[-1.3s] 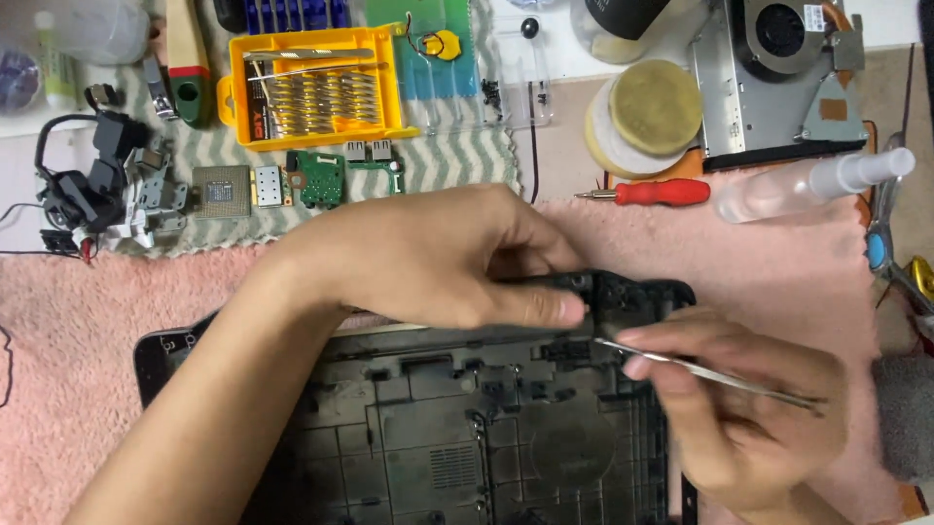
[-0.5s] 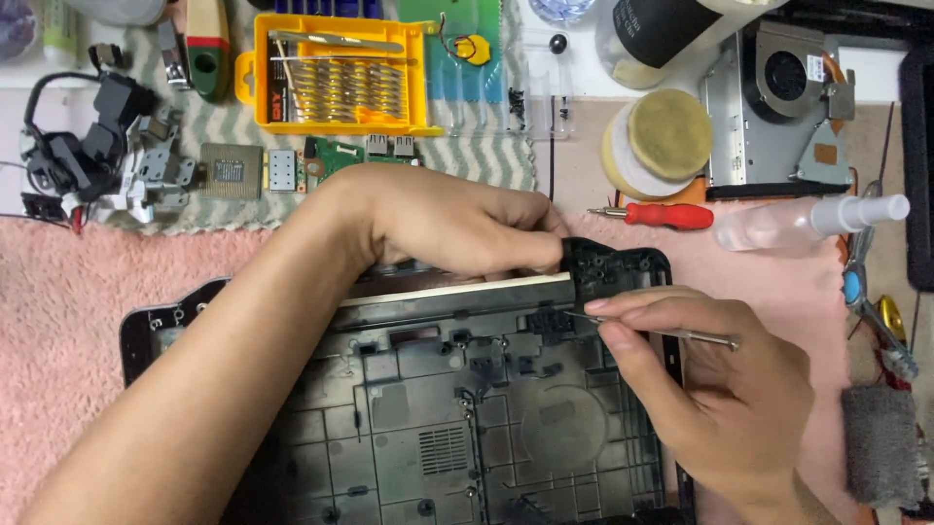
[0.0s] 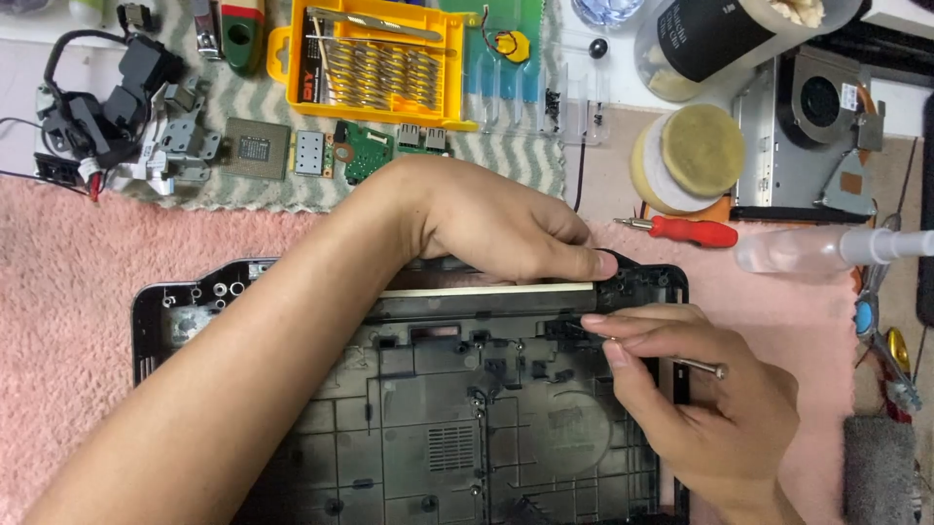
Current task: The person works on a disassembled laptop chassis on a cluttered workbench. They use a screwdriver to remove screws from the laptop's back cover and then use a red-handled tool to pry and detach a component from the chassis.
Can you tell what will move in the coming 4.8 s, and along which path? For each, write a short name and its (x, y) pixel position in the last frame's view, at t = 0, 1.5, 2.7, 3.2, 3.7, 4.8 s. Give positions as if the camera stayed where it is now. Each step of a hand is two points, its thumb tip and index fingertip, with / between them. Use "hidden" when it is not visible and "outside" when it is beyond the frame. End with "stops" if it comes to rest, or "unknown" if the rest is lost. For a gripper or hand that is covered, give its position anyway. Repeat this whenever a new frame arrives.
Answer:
black laptop bottom cover: (423, 430) (429, 435) (447, 436) (459, 441) (435, 429) (417, 430)
thin metal screwdriver shaft: (664, 357) (669, 351) (672, 356) (743, 370) (658, 400) (613, 371)
left hand: (618, 270)/(589, 301) (639, 274)/(638, 262) (642, 280)/(594, 304) (692, 296)/(668, 308) (655, 298)/(639, 285) (409, 371)/(464, 316)
right hand: (613, 335)/(631, 343) (609, 340)/(628, 343) (623, 344)/(642, 357) (677, 360)/(706, 363) (640, 383)/(637, 355) (588, 325)/(570, 282)

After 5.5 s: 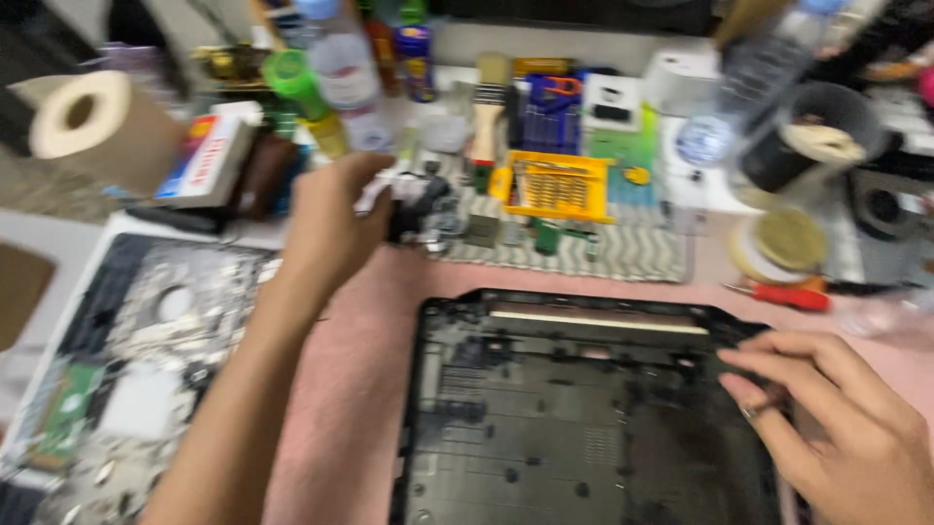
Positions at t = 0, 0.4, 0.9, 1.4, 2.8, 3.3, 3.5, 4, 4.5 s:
black laptop bottom cover: (587, 430) (587, 430) (587, 440) (607, 436) (606, 426) (598, 420) (584, 419) (174, 453) (328, 441)
thin metal screwdriver shaft: (759, 408) (896, 454) (900, 476) (905, 498) (869, 475) hidden hidden hidden hidden
left hand: (382, 194)/(394, 163) (375, 347)/(375, 324) (406, 434)/(401, 391) (402, 423)/(400, 382) (398, 407)/(441, 409) (373, 423)/(392, 407) (315, 443)/(366, 426) outside outside
right hand: (740, 374)/(728, 358) (844, 435)/(831, 412) (790, 477)/(781, 431) (845, 504)/(856, 443) (815, 445)/(812, 419) (821, 464)/(821, 436) (848, 434)/(826, 435) (404, 428)/(397, 423) (498, 411)/(469, 408)

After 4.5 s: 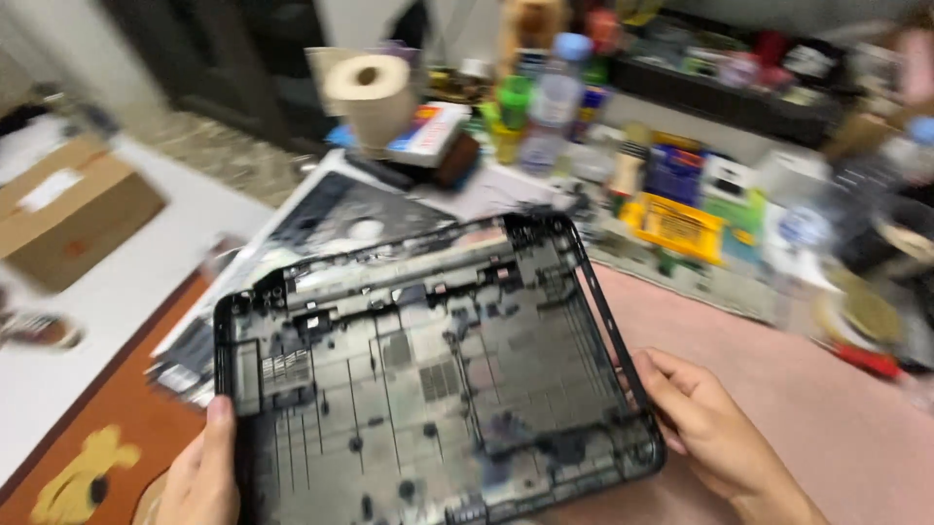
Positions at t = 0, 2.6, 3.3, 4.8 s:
black laptop bottom cover: (430, 382) (655, 427) stops
left hand: (226, 397)/(268, 436) (707, 511)/(717, 469) outside (802, 510)/(795, 508)
right hand: (638, 355)/(601, 357) outside outside outside

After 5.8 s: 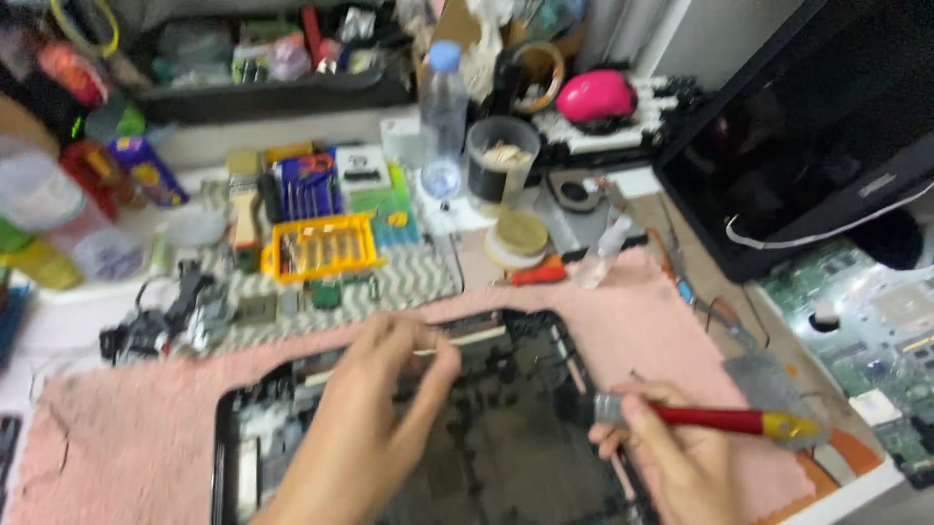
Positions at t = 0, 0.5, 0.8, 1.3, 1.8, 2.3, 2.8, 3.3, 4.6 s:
black laptop bottom cover: (445, 445) (445, 445) (445, 445) (445, 445) (445, 445) (445, 445) (440, 468) (435, 468) (403, 422)
brush with red and yellow handle: (689, 417) (684, 420) (692, 407) (678, 429) (650, 449) (650, 309) (556, 265) (551, 255) (601, 303)
left hand: (455, 348)/(449, 362) (496, 112)/(504, 97) (482, 215)/(494, 212) (537, 498)/(523, 409) (526, 462)/(519, 461) (387, 392)/(387, 374) (331, 367)/(340, 353) (311, 355)/(322, 336) (478, 404)/(480, 395)
right hand: (633, 402)/(621, 390) (629, 399)/(620, 386) (650, 399)/(630, 379) (626, 442)/(604, 411) (580, 463)/(560, 447) (579, 335)/(567, 327) (512, 299)/(508, 297) (509, 292)/(507, 300) (543, 361)/(530, 380)

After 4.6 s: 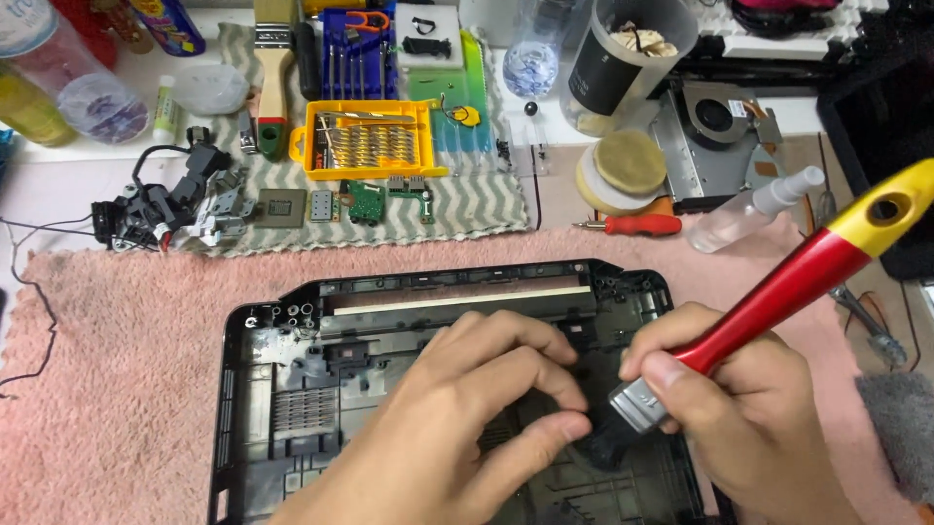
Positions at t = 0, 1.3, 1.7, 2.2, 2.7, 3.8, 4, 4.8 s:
black laptop bottom cover: (460, 423) (437, 425) (429, 431) (436, 425) stops
brush with red and yellow handle: (773, 299) (670, 196) (661, 199) (663, 175) (794, 281) (652, 228) (652, 236) (679, 224)
left hand: (577, 427)/(576, 406) (454, 331)/(478, 290) (450, 331)/(472, 293) (451, 332)/(470, 298) (455, 334)/(473, 294) (453, 335)/(471, 296) (454, 334)/(471, 297) (453, 336)/(466, 308)
right hand: (655, 358)/(626, 375) (609, 247)/(610, 253) (594, 256)/(604, 280) (599, 243)/(600, 263) (679, 311)/(653, 283) (601, 279)/(593, 280) (606, 285)/(599, 284) (629, 284)/(603, 276)

